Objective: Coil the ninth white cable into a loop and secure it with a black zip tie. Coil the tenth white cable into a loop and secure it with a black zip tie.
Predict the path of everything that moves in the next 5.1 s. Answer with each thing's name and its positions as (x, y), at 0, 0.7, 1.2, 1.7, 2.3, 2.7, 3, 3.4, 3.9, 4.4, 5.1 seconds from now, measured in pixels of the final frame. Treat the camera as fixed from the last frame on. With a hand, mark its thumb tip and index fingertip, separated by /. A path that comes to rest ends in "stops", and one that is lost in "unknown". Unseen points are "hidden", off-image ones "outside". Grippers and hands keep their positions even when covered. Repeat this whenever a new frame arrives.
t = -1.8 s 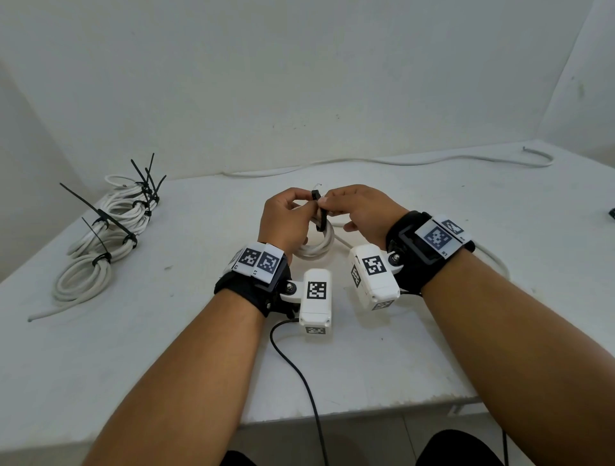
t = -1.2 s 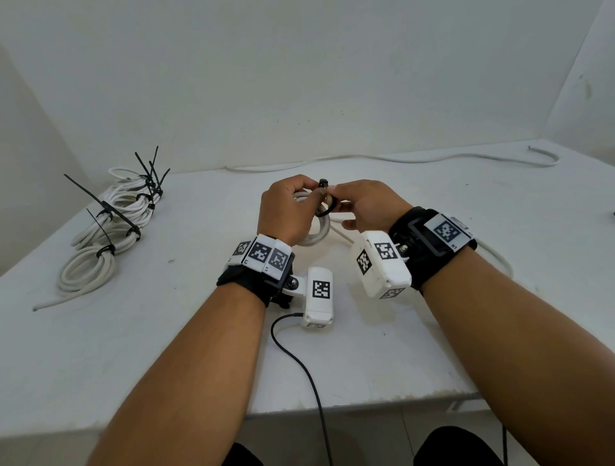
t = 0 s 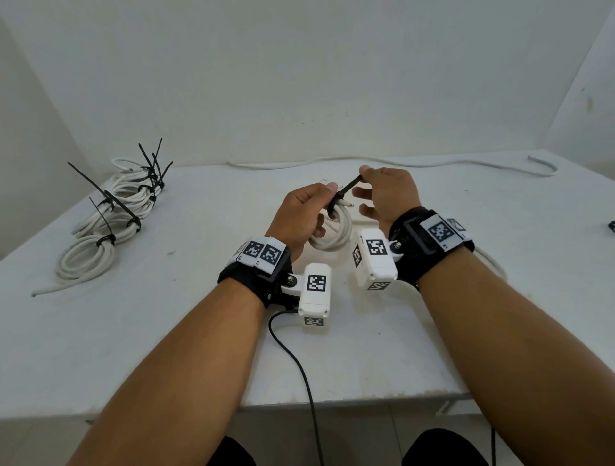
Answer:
white cable: (332, 229) (337, 234) (315, 218) (126, 216) (83, 260) (68, 249) stops
black zip tie: (341, 193) (344, 201) (314, 184) (140, 192) (100, 238) stops
white cable: (488, 258) (488, 258) (488, 258) (488, 258) (488, 258) (488, 258) (488, 258) (488, 258) (450, 226) (449, 176) (309, 127)
left hand: (331, 185)/(341, 206) (341, 199)/(347, 218) (305, 176)/(322, 190) (134, 213)/(138, 195) (95, 255)/(98, 248) (91, 226)/(94, 228) (238, 206)/(244, 206) (301, 205)/(330, 212) (310, 194)/(315, 194) (287, 162)/(284, 171) (272, 166)/(273, 187)
right hand: (362, 168)/(358, 181) (344, 168)/(339, 197) (332, 167)/(319, 189) (241, 272)/(269, 233) (250, 279)/(268, 233) (251, 283)/(269, 234) (268, 292)/(282, 237) (270, 292)/(283, 237) (271, 293)/(282, 238) (319, 167)/(319, 142) (351, 134)/(347, 140)

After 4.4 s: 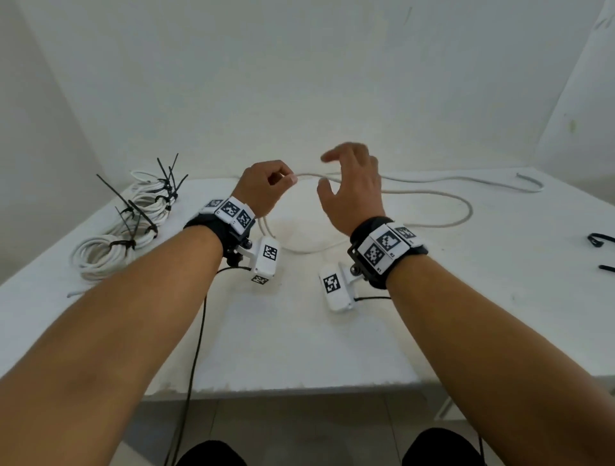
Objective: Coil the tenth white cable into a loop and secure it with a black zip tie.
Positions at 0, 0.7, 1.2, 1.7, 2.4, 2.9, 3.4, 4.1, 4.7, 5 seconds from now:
white cable: (423, 192) (322, 155) (304, 217) (270, 181) (292, 193) (273, 194) (298, 214) (281, 195) (281, 188) (274, 187)
left hand: (294, 177)/(291, 184) (281, 180)/(281, 199) (279, 168)/(287, 170) (266, 172)/(276, 175) (303, 204)/(312, 218) (282, 176)/(292, 176) (296, 209)/(299, 222) (272, 181)/(283, 196) (275, 182)/(284, 178) (275, 187)/(285, 184)
right hand: (323, 182)/(324, 160) (351, 153)/(348, 158) (295, 216)/(297, 230) (281, 209)/(281, 218) (309, 196)/(317, 196) (293, 212)/(296, 234) (304, 226)/(315, 226) (318, 186)/(326, 213) (294, 226)/(290, 228) (304, 233)/(297, 240)

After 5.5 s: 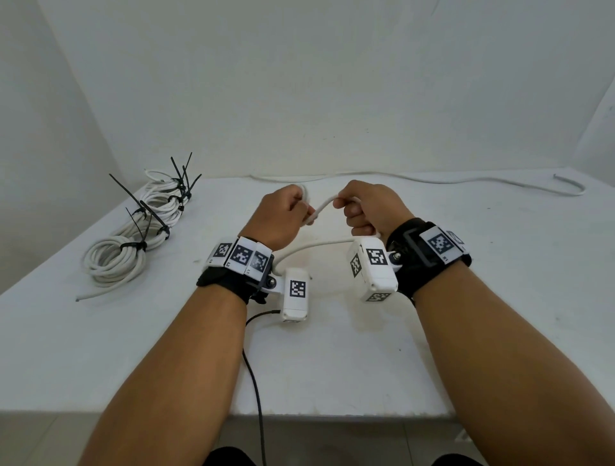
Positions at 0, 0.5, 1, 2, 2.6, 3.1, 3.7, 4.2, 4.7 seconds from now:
white cable: (315, 209) (305, 190) (298, 209) (300, 207) (307, 237) (310, 226) (316, 233) (313, 213) (289, 199)
left hand: (302, 200)/(304, 208) (291, 205)/(283, 214) (291, 196)/(297, 212) (298, 212)/(311, 206) (310, 198)/(304, 227) (309, 188)/(306, 224) (316, 203)/(314, 225) (298, 186)/(311, 202) (283, 186)/(289, 199)
right hand: (340, 197)/(339, 208) (339, 187)/(343, 190) (367, 187)/(355, 195) (306, 239)/(306, 255) (307, 218)/(327, 211) (314, 228)/(316, 225) (322, 224)/(320, 225) (335, 196)/(330, 203) (305, 245)/(310, 254)

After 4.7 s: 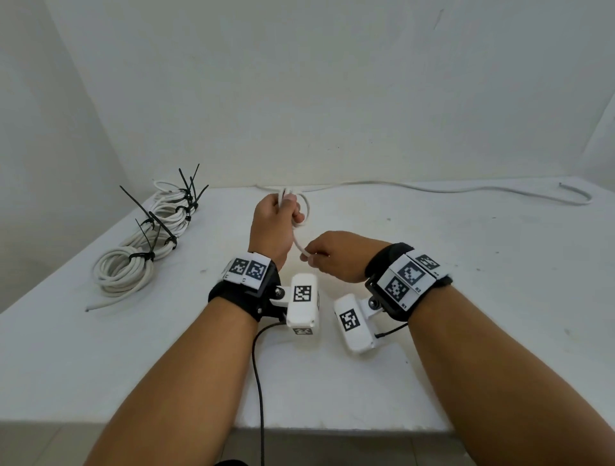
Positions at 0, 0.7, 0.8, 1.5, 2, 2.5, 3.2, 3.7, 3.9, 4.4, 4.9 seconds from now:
white cable: (295, 209) (325, 241) (321, 245) (308, 231) (320, 232) (419, 246) (526, 265) (530, 263) (528, 262) (394, 250) (344, 245)
black zip tie: hidden hidden hidden hidden hidden outside outside outside outside (434, 206) (346, 224)
left hand: (289, 197)/(295, 209) (318, 210)/(319, 232) (317, 200)/(322, 230) (301, 196)/(295, 211) (318, 201)/(305, 213) (428, 216)/(433, 227) (525, 235)/(518, 245) (534, 230)/(516, 241) (531, 227)/(515, 239) (398, 212)/(389, 230) (347, 217)/(345, 225)
right hand: (311, 255)/(316, 264) (321, 220)/(329, 217) (315, 218)/(326, 212) (315, 222)/(321, 238) (325, 221)/(339, 240) (440, 233)/(450, 248) outside outside outside (407, 218)/(396, 220) (352, 226)/(339, 240)

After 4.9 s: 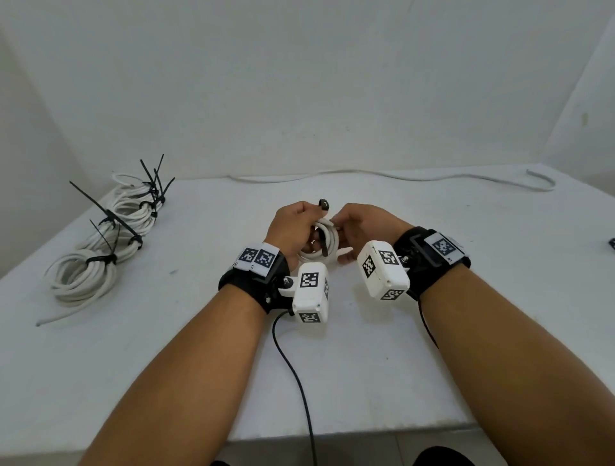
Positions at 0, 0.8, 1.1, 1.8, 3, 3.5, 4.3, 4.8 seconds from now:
white cable: (322, 240) (322, 248) (327, 246) (319, 248) (320, 241) (321, 239) (326, 247) (333, 253)
black zip tie: (323, 223) (324, 220) (337, 218) (329, 228) (331, 220) (338, 222) (343, 228) (348, 222)
left hand: (324, 211)/(322, 219) (313, 219)/(311, 226) (326, 208)/(328, 214) (316, 214)/(316, 219) (322, 200)/(321, 210) (328, 202)/(329, 203) (334, 210)/(335, 222) (345, 216)/(341, 230)
right hand: (330, 221)/(317, 235) (319, 218)/(322, 209) (334, 205)/(338, 205) (331, 214)/(330, 210) (336, 202)/(331, 199) (340, 201)/(334, 202) (351, 199)/(350, 207) (346, 193)/(340, 208)

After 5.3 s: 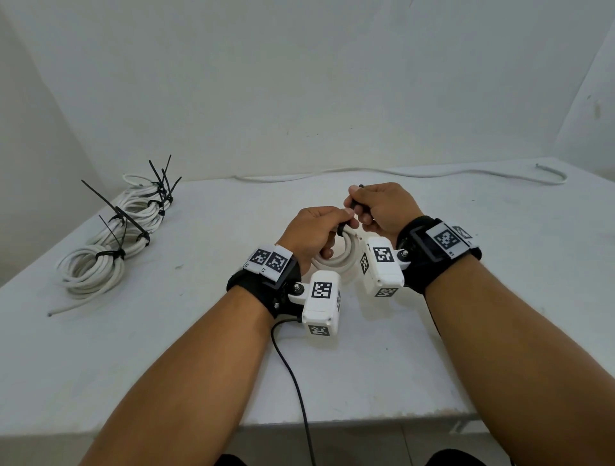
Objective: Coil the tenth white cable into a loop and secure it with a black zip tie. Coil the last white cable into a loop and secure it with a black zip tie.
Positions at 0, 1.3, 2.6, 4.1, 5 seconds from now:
white cable: (338, 249) (77, 251) (100, 244) stops
black zip tie: (345, 220) (61, 224) hidden hidden (97, 241)
white cable: (408, 175) (408, 175) (408, 175) (416, 166) (385, 185)
left hand: (349, 211)/(354, 227) (81, 257)/(61, 245) (113, 207)/(107, 208) (282, 180)/(283, 188) (300, 197)/(311, 211)
right hand: (351, 188)/(347, 207) (306, 266)/(324, 230) (305, 274)/(323, 231) (319, 252)/(345, 210) (322, 188)/(321, 196)

